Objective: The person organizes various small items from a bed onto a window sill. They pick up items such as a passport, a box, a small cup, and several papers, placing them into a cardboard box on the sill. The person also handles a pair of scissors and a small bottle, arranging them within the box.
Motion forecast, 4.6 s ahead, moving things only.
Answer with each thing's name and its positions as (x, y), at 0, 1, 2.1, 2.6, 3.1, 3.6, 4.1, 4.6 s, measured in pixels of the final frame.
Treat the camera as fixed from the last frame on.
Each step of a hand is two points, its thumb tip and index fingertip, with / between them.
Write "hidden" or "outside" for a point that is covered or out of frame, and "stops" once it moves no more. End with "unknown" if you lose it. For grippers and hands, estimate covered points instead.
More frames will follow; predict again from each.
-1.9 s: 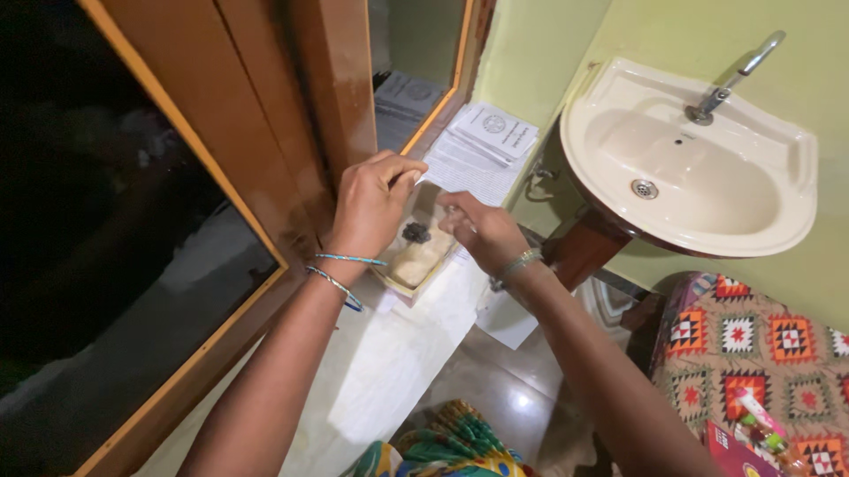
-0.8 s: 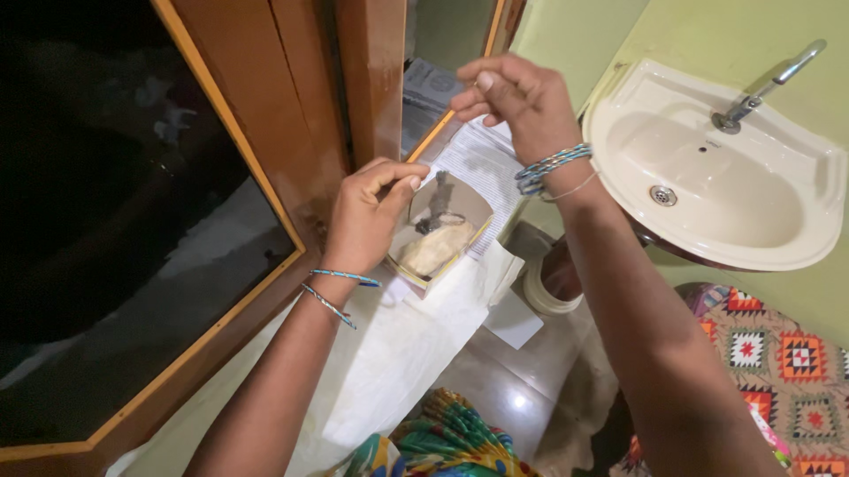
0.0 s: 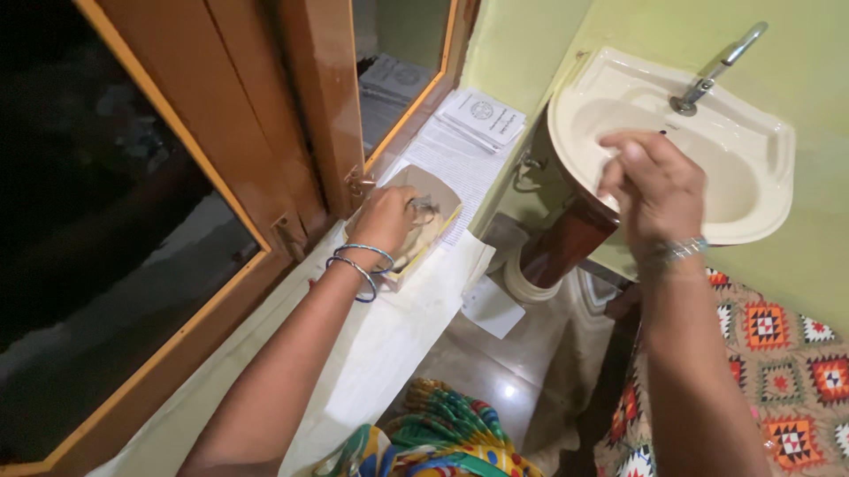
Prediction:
key on a metal ring: (423, 208) (396, 213) stops
small blue and orange box: hidden outside outside outside outside outside outside (580, 466)
left hand: (409, 207)/(416, 201) (532, 257)/(542, 237) outside outside outside outside outside (556, 464)/(553, 464)
right hand: (627, 146)/(608, 142) (618, 413)/(627, 424) outside outside outside outside outside outside

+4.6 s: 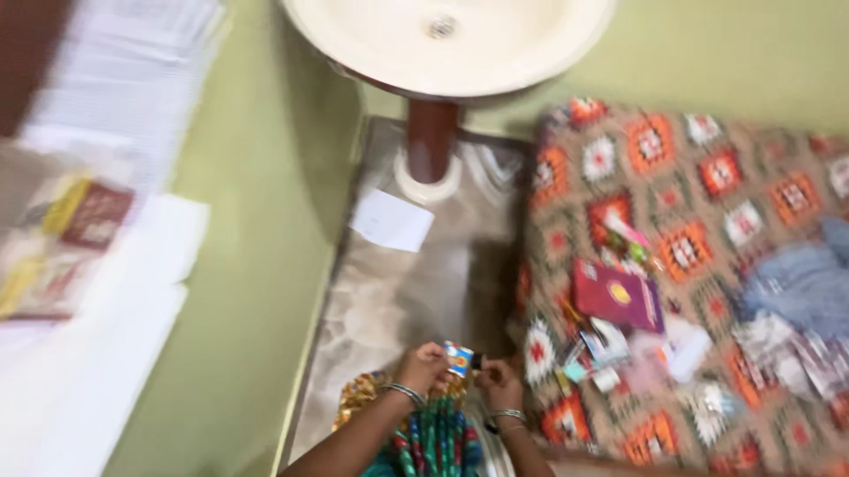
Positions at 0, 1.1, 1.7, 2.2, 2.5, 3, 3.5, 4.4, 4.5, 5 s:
small blue and orange box: (458, 359) outside hidden hidden hidden hidden hidden hidden hidden hidden
black tape roll: (478, 362) outside outside (2, 251) outside stops
small yellow bottle: (562, 382) (562, 382) (562, 382) (562, 382) (562, 382) (562, 382) (562, 382) (565, 387) (547, 382) (476, 361)
left hand: (450, 359)/(448, 359) outside outside outside outside (426, 390)/(442, 366) (497, 437)/(506, 417) (505, 419)/(505, 408) (512, 405)/(509, 399) (478, 372)/(480, 364)
right hand: (477, 367)/(480, 361) outside outside outside (92, 254)/(53, 245) (441, 360)/(440, 349) (551, 416)/(551, 413) (553, 394)/(560, 399) (537, 391)/(546, 393) (571, 374)/(575, 373)

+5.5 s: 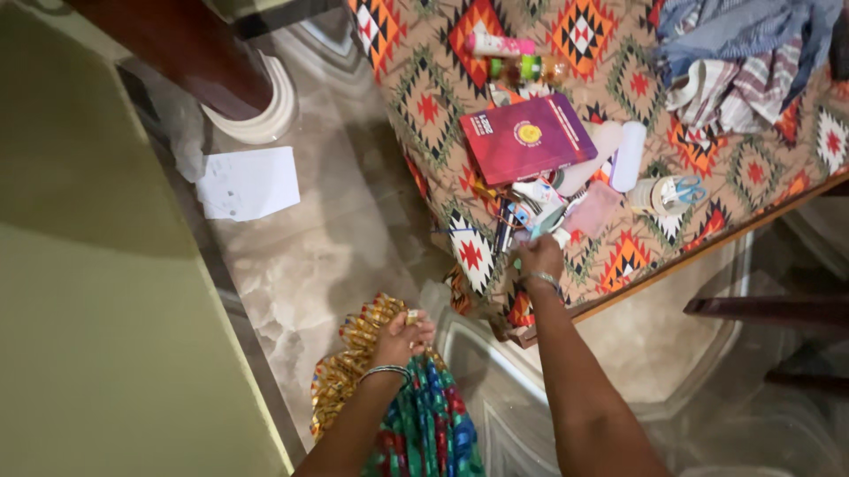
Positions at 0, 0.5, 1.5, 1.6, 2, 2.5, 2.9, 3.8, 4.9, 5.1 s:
small yellow bottle: (413, 318) (357, 369) outside outside hidden hidden hidden hidden hidden hidden
small red-pink item: (523, 240) (446, 350) (151, 442) outside outside hidden outside outside stops
teal toothbrush: (547, 223) (543, 254) stops
left hand: (418, 323)/(423, 314) (368, 366)/(378, 352) outside outside unknown
right hand: (521, 246)/(533, 248) (454, 341)/(447, 342) outside outside unknown

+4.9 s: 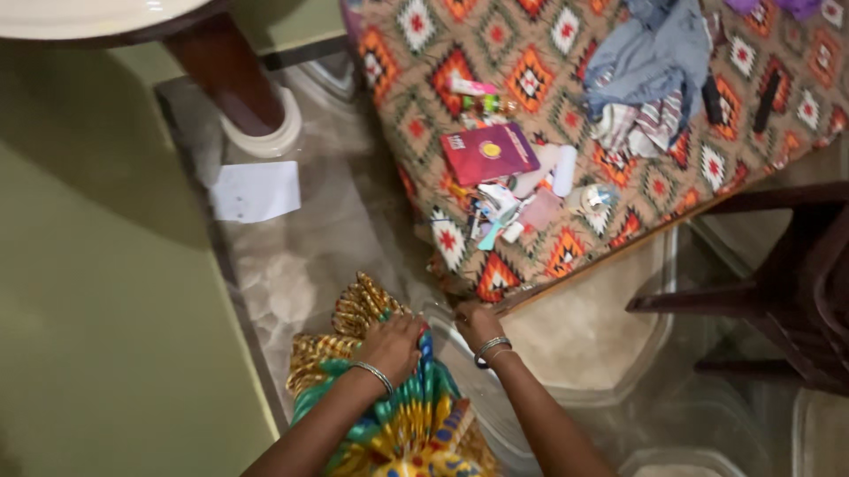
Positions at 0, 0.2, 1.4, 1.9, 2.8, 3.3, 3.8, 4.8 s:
small white pill bottle: (512, 232) (512, 232) (468, 285) (322, 311) outside stops
left hand: (417, 355)/(419, 317) (446, 340)/(449, 304) (434, 325)/(431, 299) (320, 332)/(301, 310) outside (194, 455)/(144, 404) (430, 423)/(433, 373) (555, 289)/(553, 259)
right hand: (458, 321)/(458, 317) (470, 312)/(470, 308) (469, 278)/(475, 270) (320, 315)/(313, 296) outside (235, 338)/(220, 320) (469, 360)/(469, 346) (580, 228)/(585, 223)

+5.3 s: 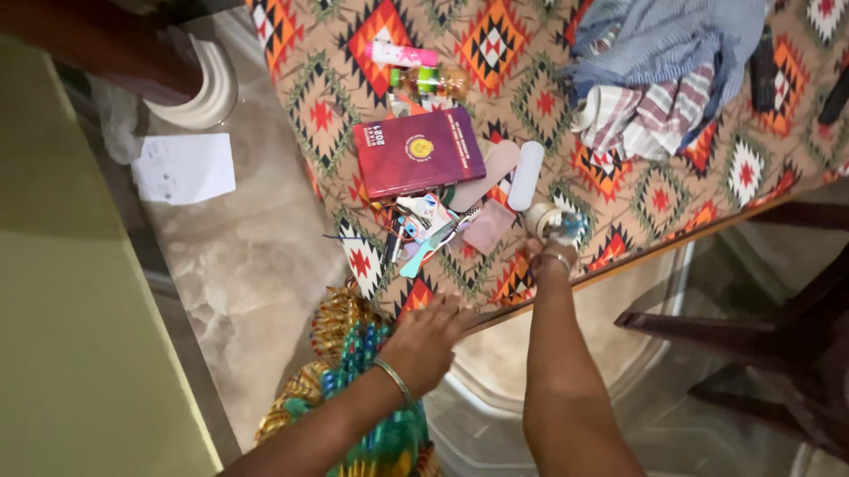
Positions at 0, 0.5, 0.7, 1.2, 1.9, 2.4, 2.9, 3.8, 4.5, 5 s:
cup holding blue scissors: (553, 223) (454, 335) (366, 360) outside outside outside hidden hidden outside outside
left hand: (448, 356)/(467, 310) (291, 445)/(287, 380) outside outside unknown
right hand: (549, 234)/(551, 233) (469, 339)/(477, 318) (394, 357)/(399, 330) outside unknown

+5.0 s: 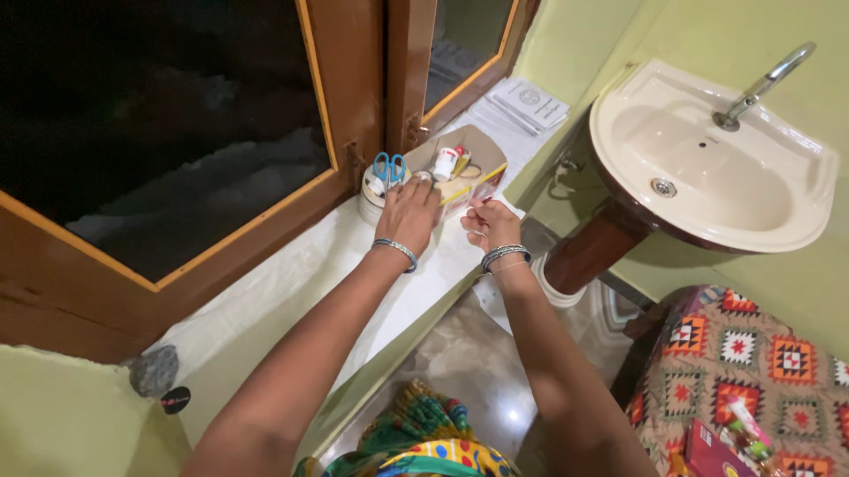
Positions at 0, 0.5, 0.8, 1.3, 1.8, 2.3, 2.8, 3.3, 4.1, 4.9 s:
curved dark red clip: (476, 205) (470, 195) (481, 222) (406, 224) stops
white glue bottle with blue label: hidden hidden hidden hidden hidden hidden hidden outside outside (568, 299)
left hand: (434, 209)/(436, 194) (441, 212)/(443, 211) (425, 237)/(436, 211) (375, 287)/(378, 258) (427, 304)/(434, 264) (525, 460)/(550, 433) outside outside outside (570, 305)/(562, 284)
right hand: (477, 205)/(475, 206) (475, 204)/(473, 189) (484, 233)/(483, 216) (421, 243)/(418, 226) (455, 294)/(453, 280) (549, 457)/(551, 445) outside outside outside (580, 317)/(572, 299)

